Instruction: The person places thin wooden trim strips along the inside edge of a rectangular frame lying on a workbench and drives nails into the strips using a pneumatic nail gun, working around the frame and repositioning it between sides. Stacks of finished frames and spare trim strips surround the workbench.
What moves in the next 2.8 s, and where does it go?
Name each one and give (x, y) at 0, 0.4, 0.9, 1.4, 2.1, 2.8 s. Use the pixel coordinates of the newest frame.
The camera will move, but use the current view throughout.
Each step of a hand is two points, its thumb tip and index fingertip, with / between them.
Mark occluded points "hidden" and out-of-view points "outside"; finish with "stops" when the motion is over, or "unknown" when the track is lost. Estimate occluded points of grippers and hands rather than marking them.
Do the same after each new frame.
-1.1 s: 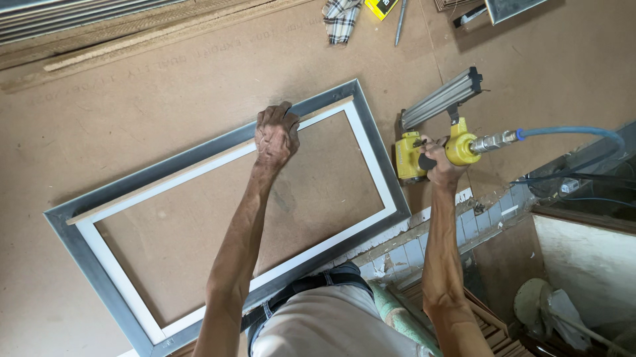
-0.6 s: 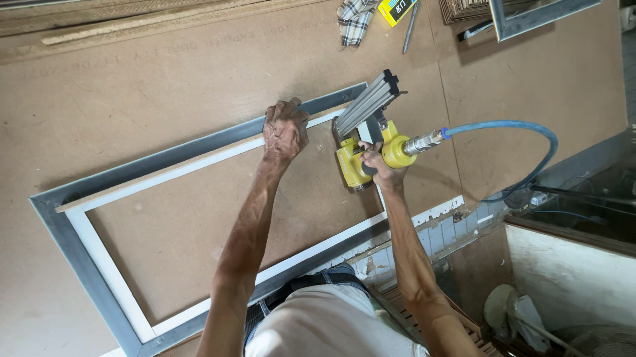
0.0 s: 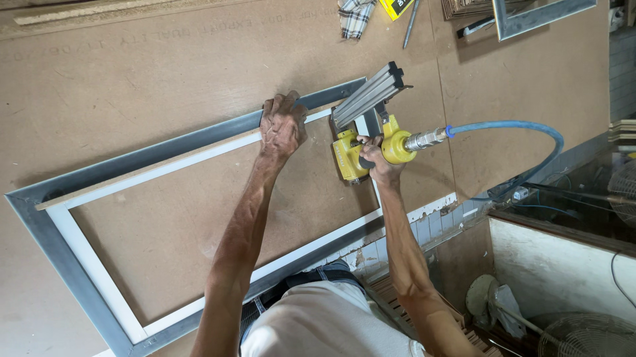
yellow pneumatic nail gun: (370, 137) (338, 154) (299, 153) (292, 158) (205, 186) (231, 187)
thin wooden trim strip: (197, 154) (195, 151) (208, 141) (210, 139) (219, 139) (223, 139)
left hand: (301, 119)/(303, 112) (268, 127)/(271, 117) (229, 135)/(229, 129) (216, 137)/(216, 128) (125, 177)/(121, 162) (133, 175)/(133, 154)
right hand: (370, 148)/(375, 147) (338, 173)/(344, 172) (302, 170)/(303, 168) (295, 176)/(298, 173) (210, 203)/(212, 191) (238, 206)/(239, 195)

